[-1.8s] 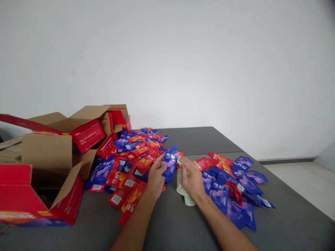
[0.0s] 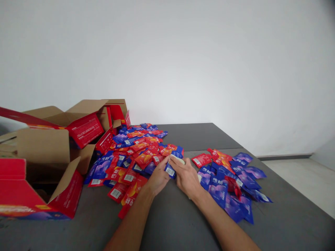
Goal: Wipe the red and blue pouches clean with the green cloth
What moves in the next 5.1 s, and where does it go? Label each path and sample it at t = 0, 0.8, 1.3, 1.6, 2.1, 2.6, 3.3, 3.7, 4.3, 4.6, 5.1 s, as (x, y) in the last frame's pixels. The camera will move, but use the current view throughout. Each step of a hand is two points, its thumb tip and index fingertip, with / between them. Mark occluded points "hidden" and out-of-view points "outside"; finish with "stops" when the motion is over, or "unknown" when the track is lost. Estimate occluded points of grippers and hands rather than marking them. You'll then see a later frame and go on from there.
pale green cloth: (181, 165) (184, 186) (194, 190) (198, 189) (204, 187) (203, 187) (191, 180) (182, 191) (181, 188) (177, 193) (181, 186)
blue pouch: (173, 163) (171, 161) (171, 147) (174, 147) (195, 152) (189, 152) (179, 152) stops
red pouch: (202, 160) (202, 160) (202, 160) (202, 160) (207, 157) (201, 157) (173, 154) (169, 158) (169, 166) (169, 159) (167, 166)
left hand: (171, 179)/(176, 155) (168, 163)/(170, 153) (174, 158)/(176, 150) (181, 155)/(183, 152) (198, 159)/(200, 157) (197, 161)/(193, 159) (171, 154)/(171, 154) (171, 174)/(170, 152) (169, 177)/(174, 155) (167, 173)/(167, 153) (166, 175)/(169, 154)
right hand: (179, 171)/(168, 159) (183, 168)/(172, 159) (193, 168)/(185, 162) (200, 167)/(194, 162) (205, 164)/(202, 162) (203, 164)/(201, 163) (191, 159)/(183, 152) (176, 171)/(166, 164) (180, 167)/(172, 156) (173, 175)/(160, 167) (181, 169)/(169, 158)

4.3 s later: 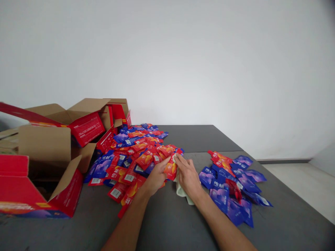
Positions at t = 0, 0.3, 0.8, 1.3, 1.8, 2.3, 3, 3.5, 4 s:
pale green cloth: (182, 190) (178, 195) (181, 187) (182, 186) (178, 197) (182, 191) (191, 195) (214, 204) (213, 206)
red pouch: (171, 167) (170, 160) (169, 167) (166, 161) (166, 163) (169, 169) (165, 149) (167, 152) (167, 152)
blue pouch: (207, 177) (207, 177) (207, 177) (207, 177) (207, 177) (207, 177) (207, 177) (205, 174) (186, 162)
left hand: (170, 177)/(176, 156) (168, 174)/(169, 153) (167, 176)/(170, 155) (166, 161)/(162, 152) (161, 156)/(167, 154) (167, 160)/(171, 156) (172, 156)/(170, 148) (205, 179)/(207, 175) (187, 173)/(186, 161)
right hand: (181, 168)/(173, 157) (174, 176)/(161, 167) (182, 170)/(171, 159) (183, 166)/(175, 156) (173, 176)/(162, 167) (182, 170)/(172, 159) (190, 170)/(181, 163) (214, 178)/(207, 171) (214, 179)/(205, 171)

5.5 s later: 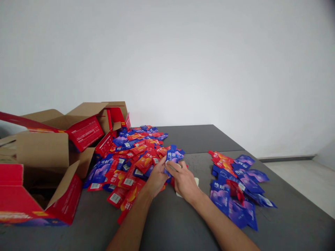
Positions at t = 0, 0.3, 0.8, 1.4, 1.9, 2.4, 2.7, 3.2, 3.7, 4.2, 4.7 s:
pale green cloth: (181, 192) (181, 195) (185, 188) (184, 190) (179, 199) (182, 194) (183, 193) (180, 205) (180, 205) (186, 204) (228, 229)
blue pouch: (172, 158) (170, 160) (173, 171) (170, 165) (171, 162) (173, 170) (173, 170) (167, 161) (157, 156) (158, 159) (159, 164)
left hand: (173, 178)/(173, 155) (170, 178)/(171, 154) (169, 181)/(176, 162) (169, 169)/(165, 155) (168, 162)/(172, 161) (169, 163)/(173, 160) (169, 162)/(173, 159) (167, 164)/(168, 155) (162, 161)/(160, 157) (164, 163)/(163, 157) (209, 193)/(208, 172)
right hand: (176, 175)/(164, 166) (179, 176)/(166, 167) (186, 170)/(175, 159) (186, 168)/(177, 158) (176, 177)/(165, 167) (185, 173)/(175, 159) (184, 173)/(174, 160) (174, 180)/(162, 170) (175, 178)/(164, 169) (182, 176)/(172, 167) (222, 184)/(212, 175)

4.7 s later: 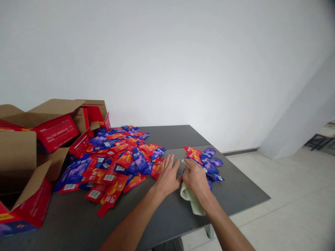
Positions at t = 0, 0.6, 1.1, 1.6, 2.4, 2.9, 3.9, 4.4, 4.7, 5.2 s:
pale green cloth: (191, 197) (208, 196) (191, 180) (187, 175) (160, 173) (159, 176) (158, 179) (159, 177) (157, 181) (171, 184)
blue pouch: hidden hidden (180, 166) (169, 159) (150, 159) (150, 151) (150, 156) (150, 161) (149, 159) (142, 148)
left hand: (179, 176)/(180, 160) (201, 198)/(199, 167) (183, 179)/(182, 155) (170, 164)/(173, 161) (152, 171)/(156, 150) (152, 164)/(150, 149) (150, 159)/(146, 151) (151, 154)/(153, 152) (149, 153)/(152, 150) (145, 156)/(146, 149)
right hand: (188, 167)/(182, 162) (204, 173)/(203, 174) (188, 161)/(188, 164) (185, 156)/(183, 154) (159, 159)/(152, 152) (154, 169)/(142, 164) (156, 160)/(153, 156) (159, 162)/(153, 155) (155, 167)/(146, 160) (167, 164)/(165, 160)

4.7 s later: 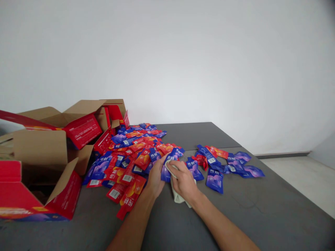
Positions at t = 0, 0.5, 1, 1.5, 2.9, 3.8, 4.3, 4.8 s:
pale green cloth: (178, 192) (194, 194) (198, 195) (189, 188) (184, 185) (181, 192) (180, 196) (181, 190)
blue pouch: (169, 167) (160, 151) (154, 161) stops
blue pouch: (194, 169) (194, 169) (190, 163) (179, 156) (175, 169) (171, 161) (174, 164) (172, 167)
left hand: (168, 157)/(171, 153) (164, 159)/(164, 151) (178, 172)/(185, 171) (181, 168)/(180, 158) (177, 179)/(184, 161) (170, 164)/(168, 155) (171, 162)/(173, 157) (173, 163)/(173, 156)
right hand: (174, 173)/(165, 165) (188, 169)/(186, 164) (190, 172)/(191, 171) (183, 162)/(180, 163) (186, 166)/(178, 157) (178, 167)/(175, 163) (177, 175)/(167, 165) (182, 166)/(175, 159)

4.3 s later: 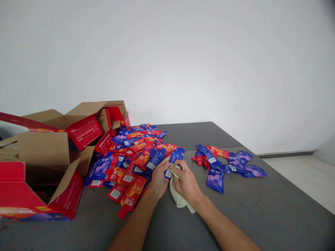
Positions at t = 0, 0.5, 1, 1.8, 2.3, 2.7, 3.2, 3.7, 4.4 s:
pale green cloth: (180, 196) (181, 190) (179, 198) (204, 188) (184, 188) (182, 187) (188, 192) (184, 190) (187, 187)
blue pouch: (173, 164) (171, 167) (170, 161) (165, 157) (154, 160) hidden hidden hidden hidden
red pouch: (201, 160) (201, 160) (201, 160) (199, 160) (172, 156) (165, 157) (167, 162) (169, 161) (174, 174)
left hand: (171, 162)/(172, 157) (172, 162)/(173, 156) (169, 161)/(169, 153) (171, 164)/(176, 157) (174, 162)/(174, 162) (164, 155)/(167, 159) (165, 157)/(166, 164) (173, 169)/(170, 154) (179, 182)/(183, 165)
right hand: (176, 174)/(166, 165) (181, 166)/(175, 159) (175, 174)/(166, 167) (203, 167)/(201, 166) (181, 161)/(177, 155) (177, 162)/(172, 159) (177, 167)/(173, 168) (179, 169)/(172, 164) (185, 164)/(178, 158)

